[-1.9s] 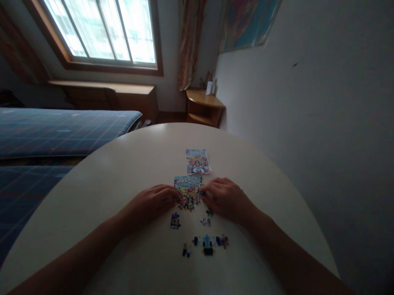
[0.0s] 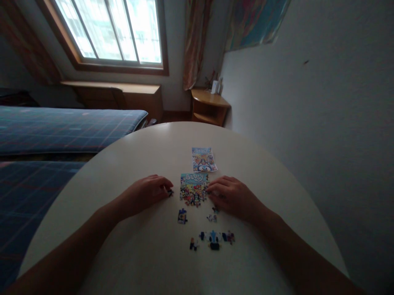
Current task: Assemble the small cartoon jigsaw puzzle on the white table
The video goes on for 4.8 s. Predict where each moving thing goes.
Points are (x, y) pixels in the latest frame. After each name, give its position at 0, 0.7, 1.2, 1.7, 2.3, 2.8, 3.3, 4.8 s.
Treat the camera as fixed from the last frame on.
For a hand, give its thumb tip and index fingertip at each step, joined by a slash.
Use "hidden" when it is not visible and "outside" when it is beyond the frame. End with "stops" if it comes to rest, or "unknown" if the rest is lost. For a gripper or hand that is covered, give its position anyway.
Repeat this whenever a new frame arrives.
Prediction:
dark blue jigsaw piece: (170, 193) (171, 202) stops
pale blue patterned jigsaw piece: hidden hidden (238, 184) (238, 184) (238, 184) (238, 183) (235, 186) (196, 199)
mostly white jigsaw piece: (212, 218) (212, 218) (211, 220) (208, 211) (209, 210) (209, 210) (209, 210) hidden
left hand: (166, 193)/(171, 190) (168, 202)/(172, 197) (168, 205)/(169, 204) (177, 201)/(182, 198) (180, 214)/(193, 204) (180, 214)/(193, 204) (180, 213)/(193, 204) (191, 200)/(191, 201)
right hand: (210, 196)/(208, 194) (225, 206)/(225, 205) (215, 224)/(213, 221) (210, 217)/(210, 211) (244, 183)/(241, 183) (239, 186)/(236, 182) (237, 190)/(236, 187) (197, 202)/(199, 199)

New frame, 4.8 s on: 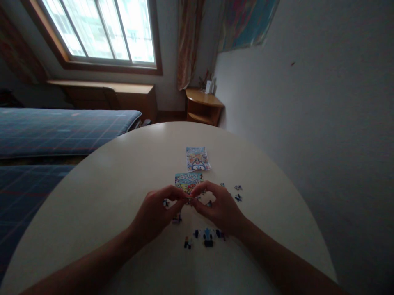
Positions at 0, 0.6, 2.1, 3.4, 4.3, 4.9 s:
pale blue patterned jigsaw piece: (190, 197) (187, 203) (181, 203) stops
left hand: (185, 199)/(186, 200) (183, 208)/(188, 203) (176, 204)/(177, 202) (173, 197)/(178, 197) (168, 195)/(177, 183) (172, 197)/(178, 181)
right hand: (191, 201)/(193, 197) (188, 202)/(191, 190) (188, 207)/(183, 201) (187, 221)/(181, 205) (203, 202)/(195, 192) (202, 203)/(194, 193)

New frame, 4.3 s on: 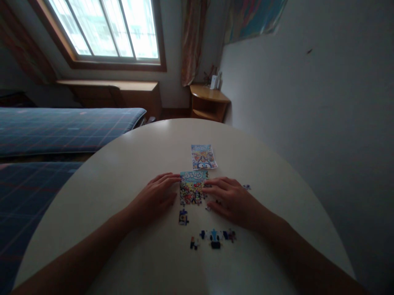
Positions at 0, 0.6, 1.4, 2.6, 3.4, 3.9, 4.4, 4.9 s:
left hand: (173, 193)/(182, 181) (178, 196)/(183, 180) (182, 202)/(192, 190) (180, 202)/(192, 194) stops
right hand: (209, 201)/(200, 191) (208, 203)/(200, 192) (219, 190)/(217, 186) (211, 192)/(209, 188) stops

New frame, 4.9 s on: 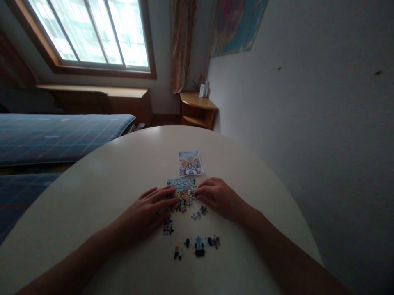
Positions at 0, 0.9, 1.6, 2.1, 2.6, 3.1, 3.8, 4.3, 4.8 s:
left hand: (166, 211)/(178, 201) (167, 211)/(179, 202) (162, 204)/(173, 196) (152, 211)/(156, 208) (153, 208)/(154, 209) (153, 208)/(154, 210) (157, 208)/(163, 206) (168, 221)/(182, 208) (168, 220)/(183, 207)
right hand: (197, 197)/(194, 196) (197, 202)/(193, 197) (222, 187)/(220, 189) (221, 191)/(219, 191) (231, 192)/(229, 192) (212, 194)/(213, 187) (215, 192)/(215, 191) (214, 193)/(214, 192) (215, 196)/(211, 193)

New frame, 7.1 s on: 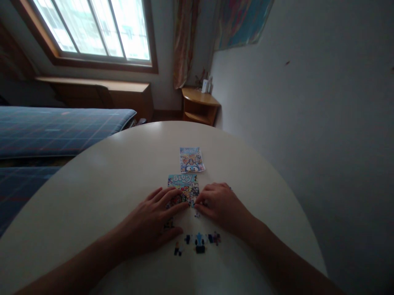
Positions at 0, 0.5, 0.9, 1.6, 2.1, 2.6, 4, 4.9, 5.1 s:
left hand: (178, 227)/(190, 206) (177, 227)/(190, 205) (178, 226)/(190, 205) (179, 224)/(188, 205) (178, 222)/(187, 205) (175, 222)/(186, 207) (178, 225)/(188, 208) (175, 222)/(186, 207) (175, 219)/(184, 207)

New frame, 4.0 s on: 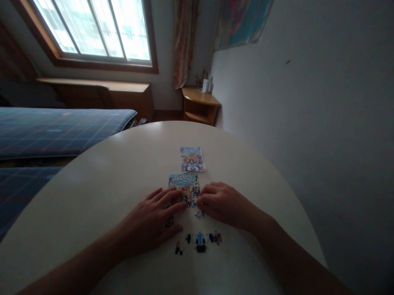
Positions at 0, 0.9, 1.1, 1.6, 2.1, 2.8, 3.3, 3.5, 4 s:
dark multicolored jigsaw piece: hidden hidden hidden (206, 206) (206, 206) (206, 204) (205, 202) (205, 201) (199, 196)
left hand: (179, 225)/(189, 207) (176, 222)/(187, 207) (176, 219)/(185, 206) (163, 202)/(170, 199) (153, 203)/(155, 206) (156, 202)/(158, 202) (165, 210)/(179, 204) stops
right hand: (200, 205)/(198, 205) (199, 204)/(198, 203) (199, 204)/(197, 203) (223, 189)/(220, 191) (216, 198)/(215, 198) (208, 208)/(206, 205) (207, 206)/(206, 206) (206, 201)/(206, 203) (200, 196)/(203, 198)

